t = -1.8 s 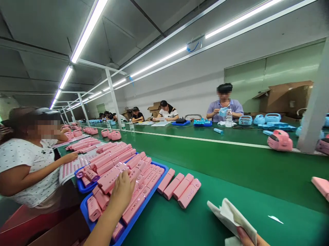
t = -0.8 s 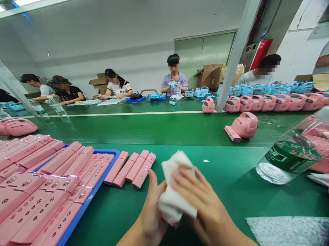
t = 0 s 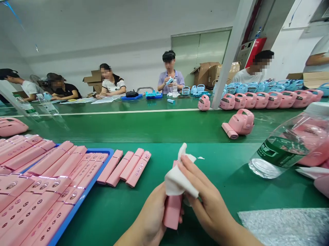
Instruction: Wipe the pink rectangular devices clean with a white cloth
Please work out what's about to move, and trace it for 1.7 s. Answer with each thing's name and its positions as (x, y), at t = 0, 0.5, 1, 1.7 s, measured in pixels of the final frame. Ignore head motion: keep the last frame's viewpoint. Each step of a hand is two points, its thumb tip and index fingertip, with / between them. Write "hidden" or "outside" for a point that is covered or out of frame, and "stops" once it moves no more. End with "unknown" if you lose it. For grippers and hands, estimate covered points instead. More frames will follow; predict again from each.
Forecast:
white cloth: (180, 179) (198, 169) (156, 210) (187, 186)
pink rectangular device: (174, 200) (169, 191) (159, 183) (165, 181)
left hand: (174, 178)/(181, 188) (167, 173)/(178, 189) (168, 179)/(169, 188) (163, 173)/(172, 172)
right hand: (188, 188)/(177, 171) (199, 169)/(189, 164) (167, 227)/(152, 205) (191, 177)/(179, 176)

